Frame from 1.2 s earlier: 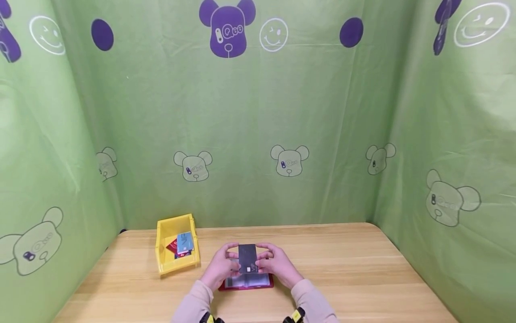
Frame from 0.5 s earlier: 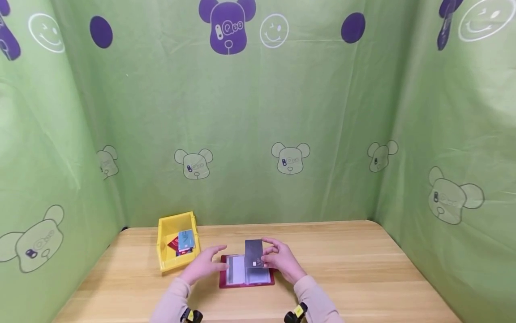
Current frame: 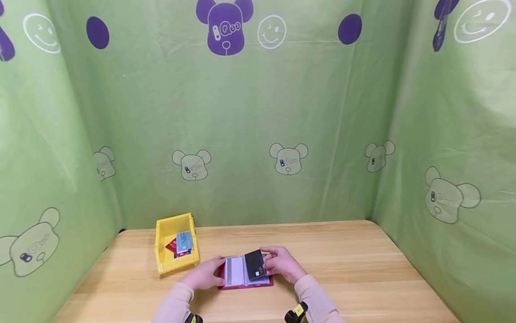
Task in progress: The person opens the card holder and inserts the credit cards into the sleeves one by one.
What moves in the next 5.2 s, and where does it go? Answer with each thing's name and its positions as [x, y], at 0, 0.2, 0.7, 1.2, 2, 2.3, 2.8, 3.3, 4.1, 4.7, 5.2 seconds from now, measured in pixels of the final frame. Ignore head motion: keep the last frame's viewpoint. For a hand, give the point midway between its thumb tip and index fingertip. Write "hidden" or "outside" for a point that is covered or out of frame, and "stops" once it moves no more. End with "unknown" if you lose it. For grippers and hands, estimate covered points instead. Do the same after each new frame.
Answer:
black credit card: [256, 265] [254, 266] [252, 266] [252, 266] [248, 267] [247, 267] [243, 268] [240, 269] [234, 270] stops
right hand: [275, 256] [274, 258] [271, 259] [270, 258] [267, 259] [268, 259] [262, 259] [261, 259] [256, 261] [269, 256] [277, 264]

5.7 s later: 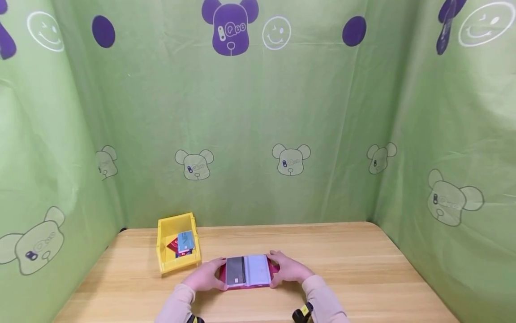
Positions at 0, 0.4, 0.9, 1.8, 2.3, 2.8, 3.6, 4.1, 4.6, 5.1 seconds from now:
blue VIP card: [185, 240] [185, 240] [185, 240] [185, 240] [187, 240] [187, 239] [188, 237] [186, 234] [185, 228] [194, 229]
left hand: [241, 271] [235, 256] [203, 224] [190, 225] [192, 225] [196, 228] [194, 232] [191, 229] [190, 223] [200, 224]

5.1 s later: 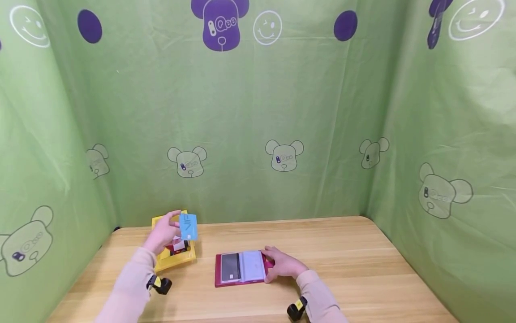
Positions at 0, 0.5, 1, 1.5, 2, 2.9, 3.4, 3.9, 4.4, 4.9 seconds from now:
blue VIP card: [188, 227] [210, 242] [228, 258] [233, 263] [236, 264] [245, 264] [251, 264] [252, 265] [253, 257] [247, 260]
left hand: [194, 222] [216, 238] [233, 252] [239, 257] [241, 259] [249, 259] [256, 260] [258, 258] [267, 254] [263, 254]

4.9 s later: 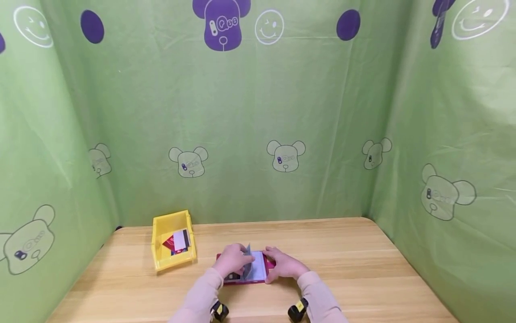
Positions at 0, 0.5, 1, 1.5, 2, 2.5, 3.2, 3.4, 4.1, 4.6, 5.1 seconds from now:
blue VIP card: [248, 260] [234, 263] [230, 266] stops
left hand: [263, 255] [243, 258] [237, 266] [236, 269] [231, 256] [205, 228] [189, 219] [188, 221] [189, 222] [192, 225] [193, 232]

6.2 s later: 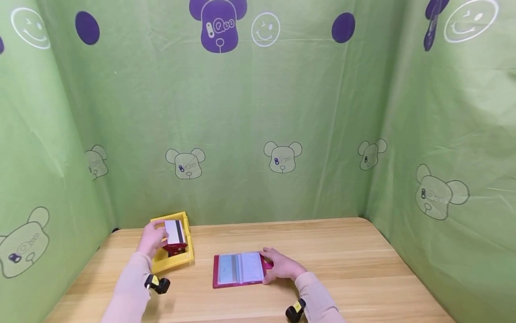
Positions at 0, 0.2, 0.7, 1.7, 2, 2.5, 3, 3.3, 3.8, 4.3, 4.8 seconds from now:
pale lilac credit card: [175, 231] [175, 229] [193, 230] [230, 248] [231, 248] [236, 247] [243, 253] [244, 257] [246, 252] [252, 252] [249, 263]
left hand: [180, 228] [180, 225] [197, 225] [236, 244] [238, 245] [242, 247] [249, 251] [249, 253] [243, 243] [234, 258] [233, 267]
right hand: [274, 265] [274, 264] [274, 265] [274, 263] [274, 252] [265, 251] [261, 257] [261, 257] [265, 252] [270, 249] [266, 256]

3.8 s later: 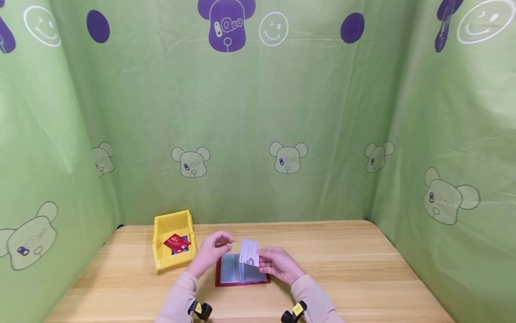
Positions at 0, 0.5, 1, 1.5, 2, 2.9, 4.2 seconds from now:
pale lilac credit card: [249, 252] [255, 252] [253, 263] [251, 264] [249, 263] [238, 264] [233, 267]
left hand: [246, 243] [237, 258] [237, 267] stops
right hand: [268, 252] [274, 250] [269, 257] [268, 257] [266, 257] [257, 259] [258, 260]

